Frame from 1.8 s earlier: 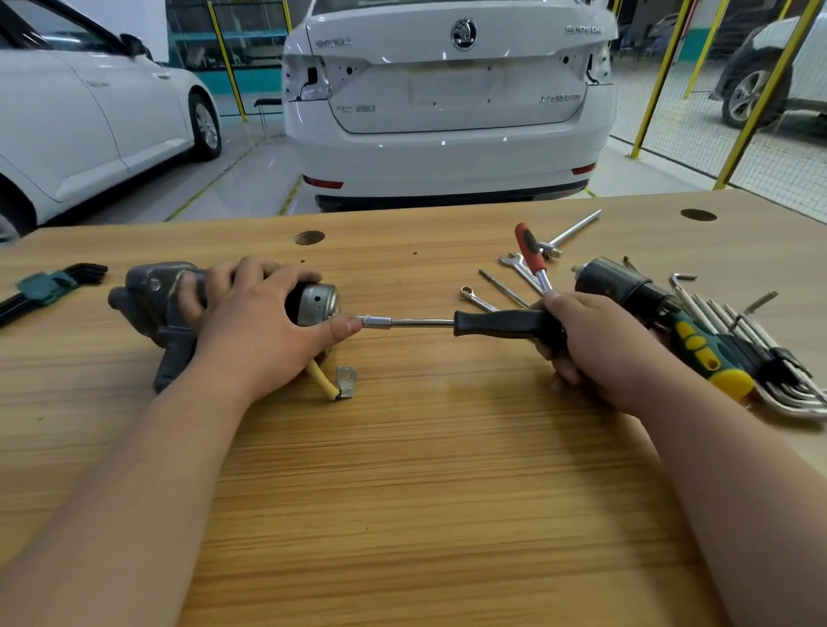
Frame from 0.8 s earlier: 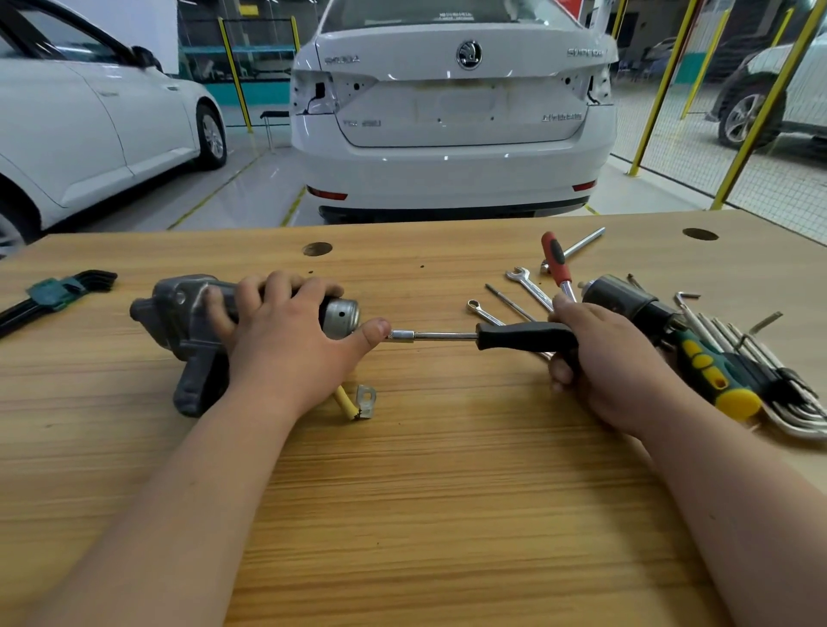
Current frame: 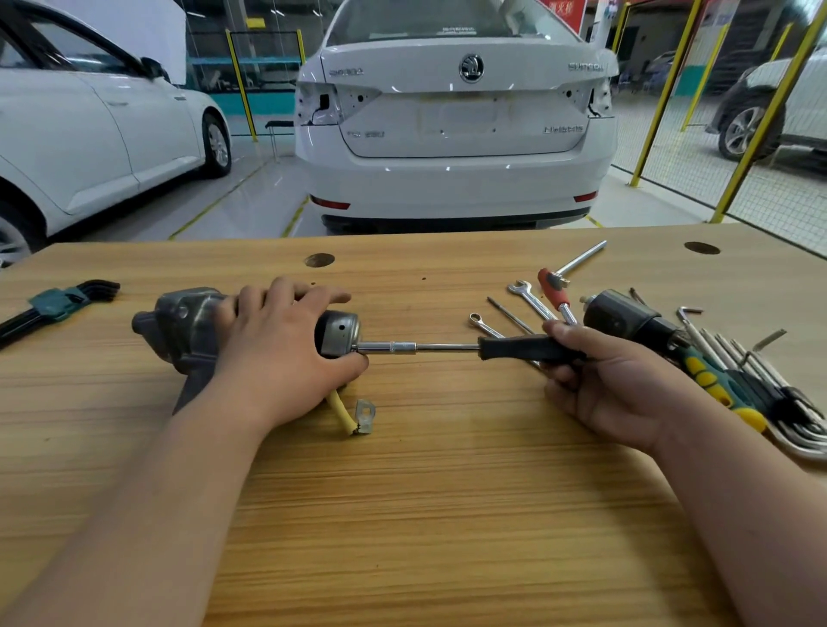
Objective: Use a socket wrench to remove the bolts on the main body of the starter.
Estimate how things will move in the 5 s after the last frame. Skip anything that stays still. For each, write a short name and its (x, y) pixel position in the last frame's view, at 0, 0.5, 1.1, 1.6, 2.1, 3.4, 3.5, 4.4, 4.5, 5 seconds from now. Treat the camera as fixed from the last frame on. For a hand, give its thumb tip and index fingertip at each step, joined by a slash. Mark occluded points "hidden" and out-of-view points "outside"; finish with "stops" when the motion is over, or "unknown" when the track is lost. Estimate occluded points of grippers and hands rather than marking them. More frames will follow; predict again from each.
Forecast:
left hand: (371, 353)/(351, 280) (390, 363)/(355, 297) (371, 355)/(319, 282) (364, 348)/(323, 295) (385, 351)/(328, 296) (369, 346)/(341, 280) (368, 345)/(344, 282) (371, 340)/(355, 285) (369, 342)/(361, 290) (372, 339)/(368, 304)
right hand: (540, 330)/(532, 325) (549, 308)/(532, 328) (543, 338)/(535, 309) (545, 322)/(530, 335) (540, 326)/(532, 325) (542, 327)/(534, 329) (538, 337)/(531, 326) (540, 322)/(535, 314) (537, 329)/(534, 311) (551, 350)/(541, 309)

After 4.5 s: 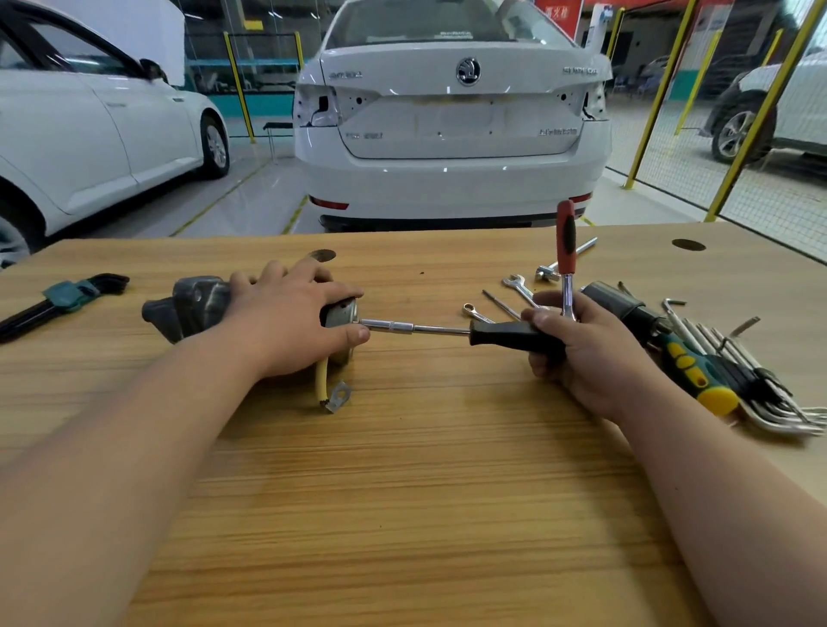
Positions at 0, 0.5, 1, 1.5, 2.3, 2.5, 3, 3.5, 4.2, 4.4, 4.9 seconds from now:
grey and black starter motor: (248, 318) (248, 318) (250, 321) (248, 322) (245, 321) (243, 321) (243, 320) (252, 296) (276, 311) stops
red-handled socket wrench with black extension: (516, 336) (521, 329) (521, 330) (519, 331) (517, 339) (514, 337) (514, 321) (498, 316) (538, 318) (538, 320) (536, 326)
left hand: (370, 329)/(363, 281) (373, 325)/(369, 294) (382, 323)/(367, 296) (382, 329)/(365, 297) (383, 323)/(365, 297) (377, 329)/(362, 295) (366, 328)/(362, 295) (360, 312)/(360, 285) (396, 323)/(387, 289) (394, 324)/(390, 284) (401, 321)/(364, 273)
right hand: (529, 317)/(526, 300) (541, 337)/(532, 298) (553, 330)/(539, 307) (549, 302)/(535, 326) (542, 299)/(536, 329) (537, 305)/(532, 329) (531, 321)/(540, 308) (527, 277)/(516, 308) (559, 287)/(554, 304) (558, 290)/(551, 308) (550, 317)/(548, 294)

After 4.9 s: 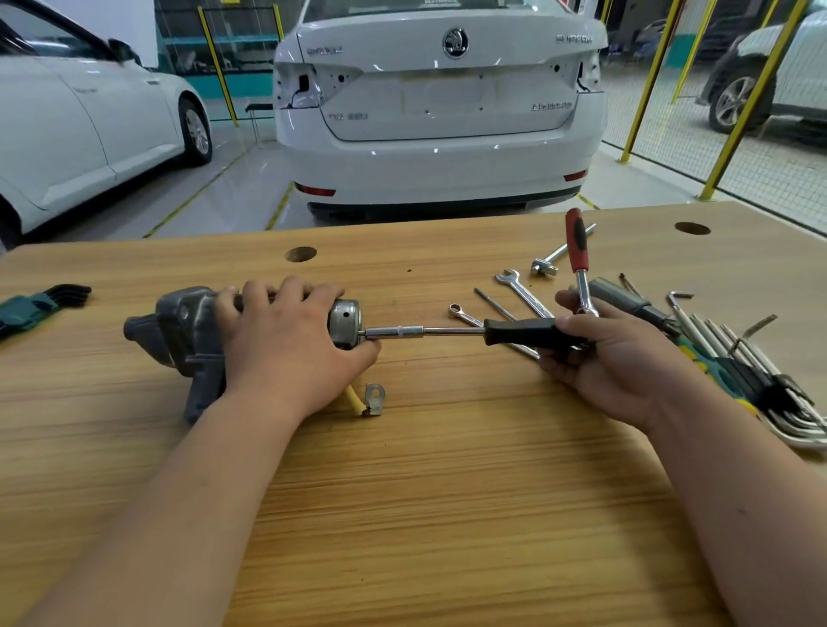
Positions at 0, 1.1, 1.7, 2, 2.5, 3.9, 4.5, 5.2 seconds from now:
grey and black starter motor: (240, 331) (249, 345) stops
red-handled socket wrench with black extension: (532, 332) (553, 328) (553, 348) (552, 343) (554, 342) (555, 331) (547, 328) (552, 341)
left hand: (384, 334)/(342, 279) (415, 350)/(352, 292) (405, 354)/(355, 292) (412, 350)/(353, 291) (411, 350)/(354, 292) (407, 355)/(356, 291) (410, 345)/(355, 290) (406, 352)/(353, 294)
right hand: (548, 322)/(546, 297) (572, 306)/(562, 293) (562, 316)/(554, 343) (567, 336)/(572, 312) (583, 307)/(563, 319) (590, 283)/(582, 316) (600, 336)/(575, 294) (599, 329)/(583, 324)

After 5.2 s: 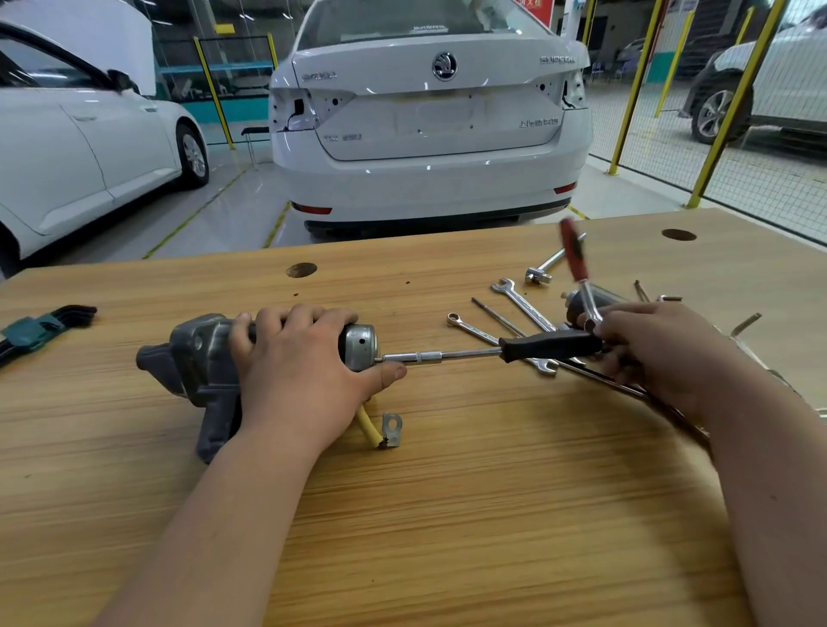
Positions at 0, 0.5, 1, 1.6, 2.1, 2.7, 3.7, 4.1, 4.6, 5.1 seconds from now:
grey and black starter motor: (255, 356) (256, 357) (256, 362) (251, 370) (250, 370) (251, 369) (252, 372) (249, 375) stops
red-handled socket wrench with black extension: (548, 345) (546, 351) (563, 361) (553, 362) (556, 339) (554, 353) (553, 358) (554, 358) (556, 351) (553, 364)
left hand: (408, 359)/(355, 305) (415, 353)/(353, 312) (413, 358)/(353, 309) (411, 376)/(352, 318) (403, 378)/(353, 315) (401, 378)/(352, 316) (410, 377)/(349, 317) (407, 369)/(347, 315) (408, 377)/(345, 320) (403, 380)/(349, 319)
right hand: (592, 332)/(577, 328) (575, 350)/(571, 333) (577, 310)/(560, 351) (564, 331)/(563, 366) (588, 336)/(575, 310) (570, 335)/(555, 339) (570, 353)/(559, 337) (587, 308)/(567, 334) (580, 341)/(577, 315) (593, 320)/(566, 344)

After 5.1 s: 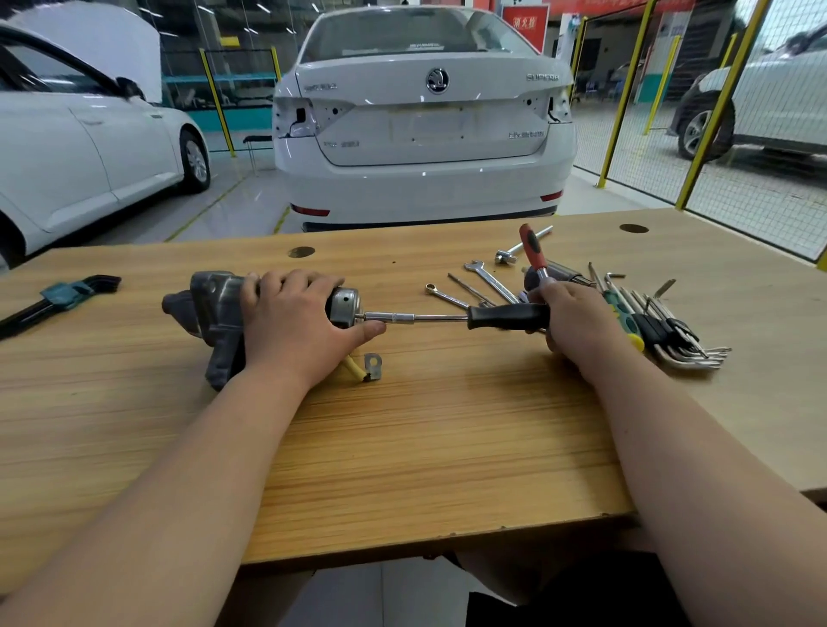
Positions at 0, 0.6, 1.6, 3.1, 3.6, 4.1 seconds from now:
red-handled socket wrench with black extension: (508, 317) (508, 320) (510, 318) (512, 327) (514, 332) (513, 334)
left hand: (383, 320)/(341, 277) (378, 314)/(378, 305) (500, 319)/(502, 351) (434, 313)/(464, 319) (435, 316)/(464, 318) (444, 317)/(474, 320)
right hand: (538, 279)/(518, 301) (549, 321)/(525, 304) (552, 315)/(540, 298) (558, 335)/(541, 314) (562, 309)/(546, 323) (556, 342)/(542, 323)

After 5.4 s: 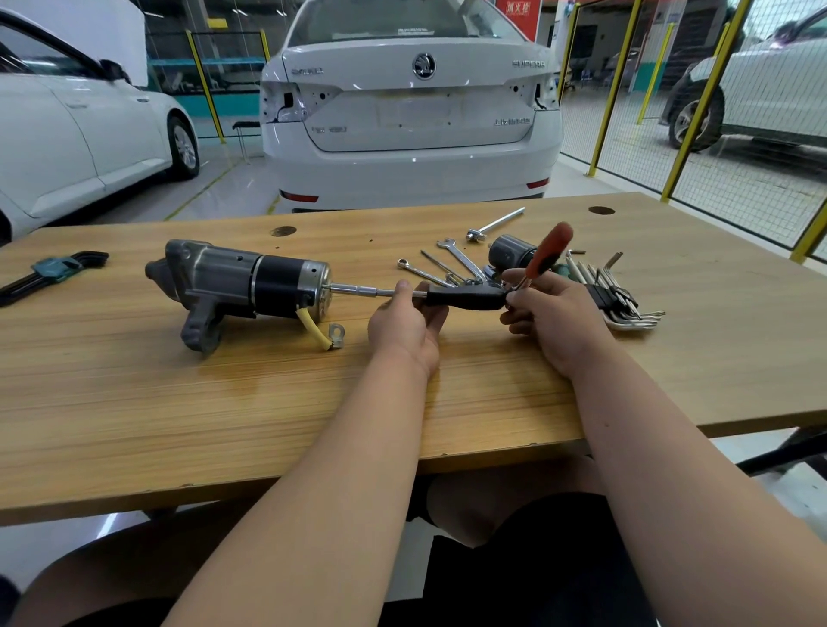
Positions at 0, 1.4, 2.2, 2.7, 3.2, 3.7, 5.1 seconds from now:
grey and black starter motor: (238, 286) (238, 286) (238, 286) (238, 286) (235, 275) (228, 278) (225, 257)
red-handled socket wrench with black extension: (468, 297) (469, 302) (469, 301) (468, 301) (465, 279) (461, 295) (437, 258)
left hand: (409, 282)/(420, 287) (391, 286)/(417, 283) (392, 284)/(418, 281) (399, 284)/(396, 294) (332, 297)/(304, 243) (319, 295)/(319, 253) (316, 262)/(299, 239)
right hand: (508, 295)/(499, 276) (514, 273)/(499, 292) (511, 276)/(500, 294) (487, 281)/(488, 281) (477, 259)/(475, 257) (482, 259)/(478, 284) (450, 260)/(449, 247)

